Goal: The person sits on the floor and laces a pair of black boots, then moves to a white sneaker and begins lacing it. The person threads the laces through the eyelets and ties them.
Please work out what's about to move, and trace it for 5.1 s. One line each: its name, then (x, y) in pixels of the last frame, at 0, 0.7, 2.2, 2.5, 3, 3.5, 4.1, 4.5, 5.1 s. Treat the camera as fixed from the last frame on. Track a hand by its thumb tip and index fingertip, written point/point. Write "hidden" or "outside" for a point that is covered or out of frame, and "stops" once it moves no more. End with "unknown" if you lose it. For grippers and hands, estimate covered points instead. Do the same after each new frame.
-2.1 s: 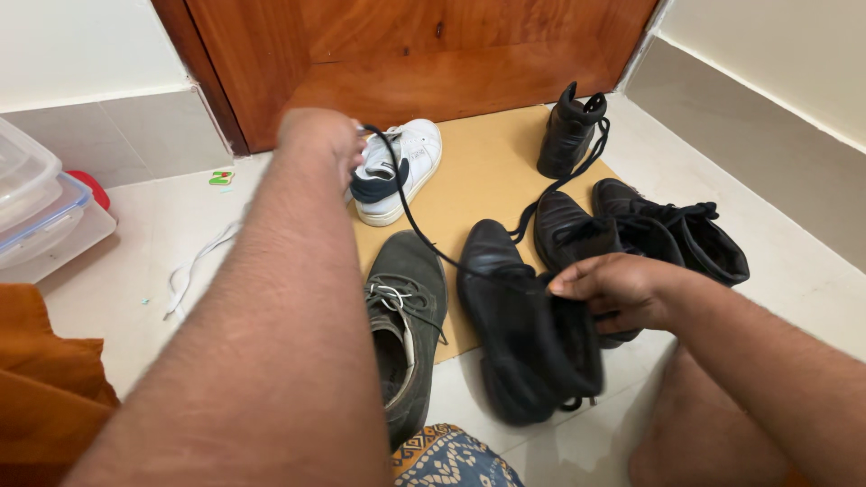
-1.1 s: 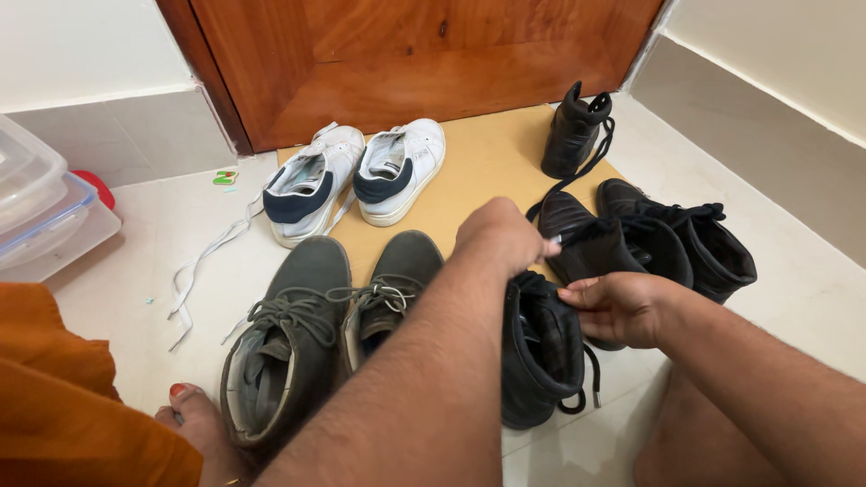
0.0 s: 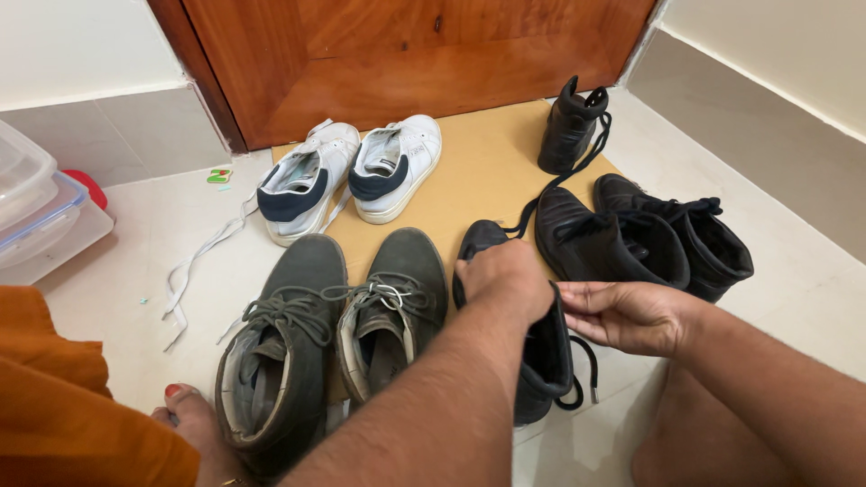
black leather ankle boot: (539, 345) (527, 345) (522, 323) (525, 324) (525, 324) (512, 315) stops
black bootlace: (552, 284) (542, 284) (548, 268) (544, 270) (563, 270) (555, 269) (575, 338) (572, 198) (495, 137)
left hand: (545, 289)/(527, 277) (524, 252)/(501, 257) (491, 288)/(460, 261) (493, 290)/(479, 277) (481, 289)/(446, 254) (475, 280)/(451, 258) (492, 215)/(473, 226) (582, 226)/(569, 198) (450, 129)/(452, 149)
right hand: (575, 296)/(558, 288) (554, 269)/(554, 277) (570, 264)/(579, 273) (564, 268)/(575, 281) (587, 257)/(593, 274) (585, 247)/(585, 237) (566, 289)/(560, 294) (574, 164)/(566, 164) (610, 208)/(610, 213)

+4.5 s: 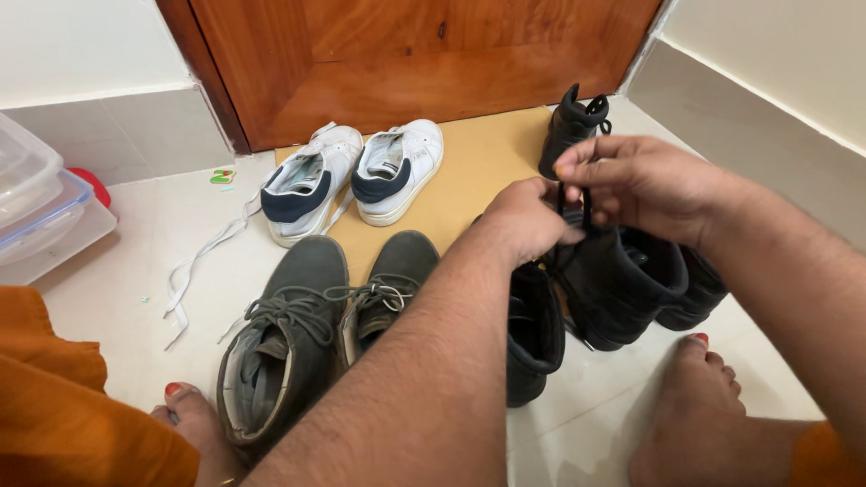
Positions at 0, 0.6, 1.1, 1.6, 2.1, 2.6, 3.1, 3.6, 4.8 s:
black leather ankle boot: (530, 331) (530, 331) (530, 331) (530, 331) (530, 331) (530, 331) (511, 320) stops
black bootlace: (568, 206) (493, 144) (484, 215) (537, 254) (522, 224) (536, 214) (518, 248) (499, 272) (499, 267)
left hand: (578, 233)/(565, 205) (450, 134)/(451, 154) (453, 128)/(440, 138) (479, 159)/(474, 160) (537, 199)/(529, 196) (531, 258)/(500, 240) (471, 273)/(465, 274) (448, 276)/(451, 270) (490, 277)/(485, 278)
right hand: (571, 172)/(564, 172) (606, 215)/(606, 220) (535, 267)/(547, 278) (620, 158)/(626, 154) (573, 166)/(565, 189) (586, 163)/(582, 171) (536, 215)/(541, 218) (525, 253)/(513, 266) (506, 268)/(510, 267)

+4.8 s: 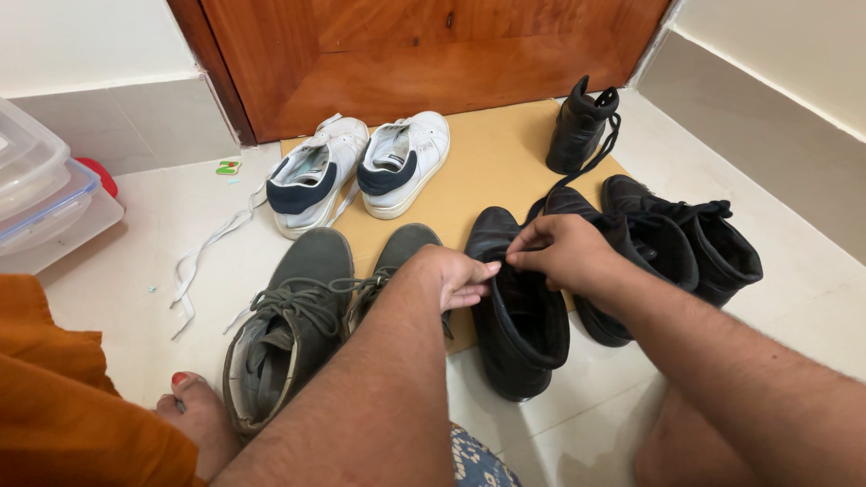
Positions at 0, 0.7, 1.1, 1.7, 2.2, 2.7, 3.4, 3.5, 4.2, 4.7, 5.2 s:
black bootlace: (506, 260) (523, 263) (520, 262) (521, 265) (465, 257) (449, 263) (510, 263) (498, 264) (515, 264) stops
left hand: (497, 270)/(492, 271) (473, 266)/(479, 266) (459, 261)/(469, 263) (440, 244)/(428, 245) (365, 200)/(337, 204) (321, 189)/(303, 191) (458, 275)/(445, 261) (422, 263)/(416, 243) (470, 259)/(484, 251) (475, 275)/(462, 262) (468, 272)/(438, 253)
right hand: (514, 260)/(518, 259) (574, 235)/(564, 236) (565, 276)/(555, 267) (565, 278)/(574, 274) (590, 257)/(599, 281) (578, 256)/(592, 279) (573, 262)/(587, 281) (575, 261)/(593, 282) (540, 261)/(536, 265) (531, 241)/(539, 271) (567, 268)/(578, 282)

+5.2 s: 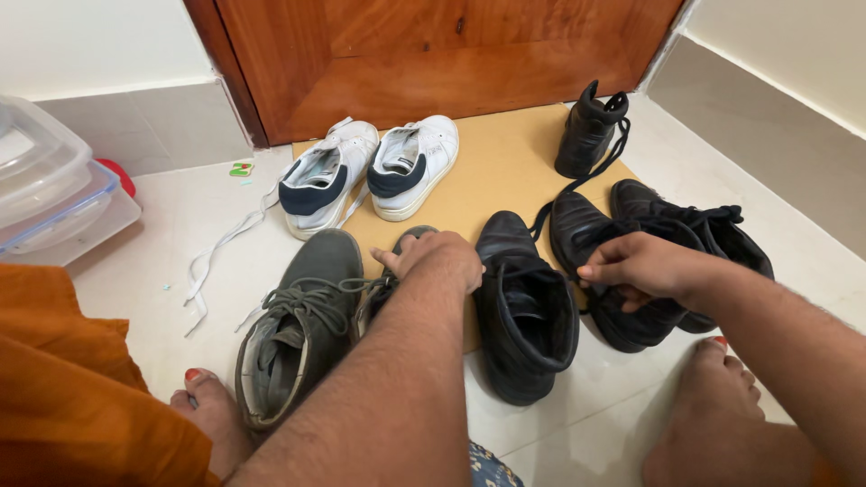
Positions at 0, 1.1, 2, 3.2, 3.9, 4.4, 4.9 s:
black bootlace: (525, 266) (534, 194) (551, 210) (524, 246) (532, 254) (517, 259) (545, 262)
left hand: (480, 275)/(450, 256) (536, 160)/(535, 193) (531, 231)/(521, 241) (532, 224)/(520, 236) (506, 233)/(492, 247) (495, 239)/(476, 250) (459, 258)/(445, 249)
right hand: (580, 271)/(591, 286) (543, 202)/(531, 202) (567, 175)/(546, 174) (532, 250)/(515, 251) (611, 177)/(608, 185) (537, 268)/(537, 257) (602, 272)/(606, 266)

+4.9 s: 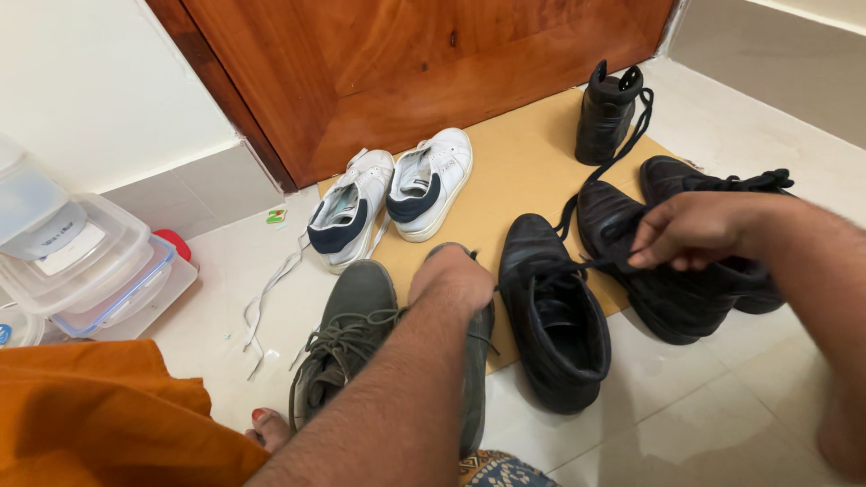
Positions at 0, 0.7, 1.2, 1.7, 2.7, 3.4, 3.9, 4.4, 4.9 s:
black bootlace: (566, 266) (563, 277) (572, 279) (575, 265) (567, 240) (556, 241) (550, 249) (551, 245) (559, 250)
left hand: (474, 278)/(462, 269) (521, 282)/(523, 272) (512, 280)/(503, 282) (545, 211)/(553, 245) (554, 222)/(558, 237) (552, 221)/(550, 235) (543, 259)/(534, 245) (535, 256)/(523, 230) (551, 238)/(529, 243)
right hand: (631, 267)/(636, 259) (582, 283)/(579, 273) (603, 279)/(599, 282) (580, 230)/(602, 257) (575, 225)/(572, 236) (560, 211)/(555, 214) (550, 247)/(544, 239) (564, 245)/(558, 249) (566, 239)/(564, 247)

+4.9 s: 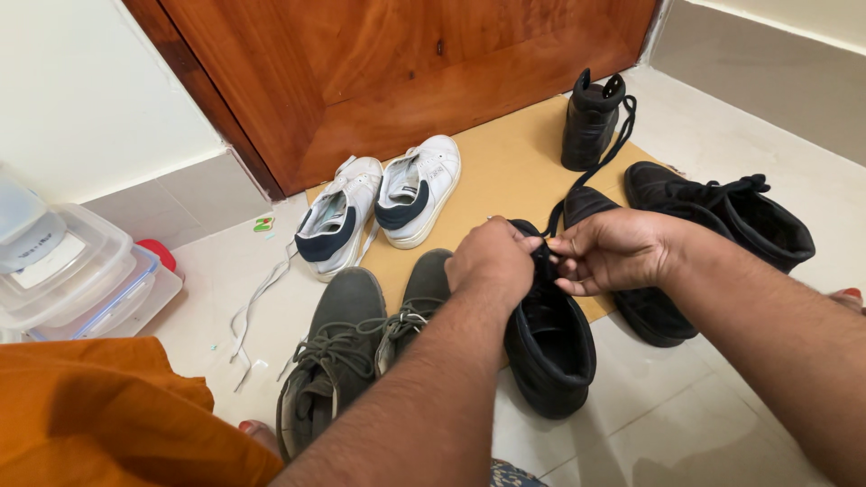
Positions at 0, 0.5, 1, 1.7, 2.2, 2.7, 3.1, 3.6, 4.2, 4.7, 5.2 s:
black leather ankle boot: (548, 331) (548, 331) (548, 331) (537, 260) (591, 143) (632, 110) stops
black bootlace: (544, 254) (547, 262) (543, 268) (548, 206) (604, 77) (655, 47) stops
white sneaker with navy heel: (417, 189) (417, 189) (417, 189) (417, 189) (417, 189) (417, 189) (519, 151) (477, 191) (512, 362) (530, 360) (527, 352)
left hand: (535, 242)/(514, 247) (518, 275)/(510, 274) (477, 237)/(467, 251) (458, 236)/(457, 236) (508, 224)/(507, 225) (512, 227)/(511, 229) (522, 231)/(519, 236) (450, 248)/(447, 256) (410, 286)/(405, 293) (418, 274)/(409, 279) (362, 233)/(347, 235)
right hand: (550, 242)/(549, 251) (585, 246)/(578, 235) (579, 264)/(605, 306) (589, 257)/(573, 269) (632, 132)/(611, 137) (531, 161)/(553, 194) (539, 172)/(543, 191) (520, 183)/(519, 217) (557, 374)/(565, 378) (538, 289)/(539, 298) (500, 257)/(496, 267)

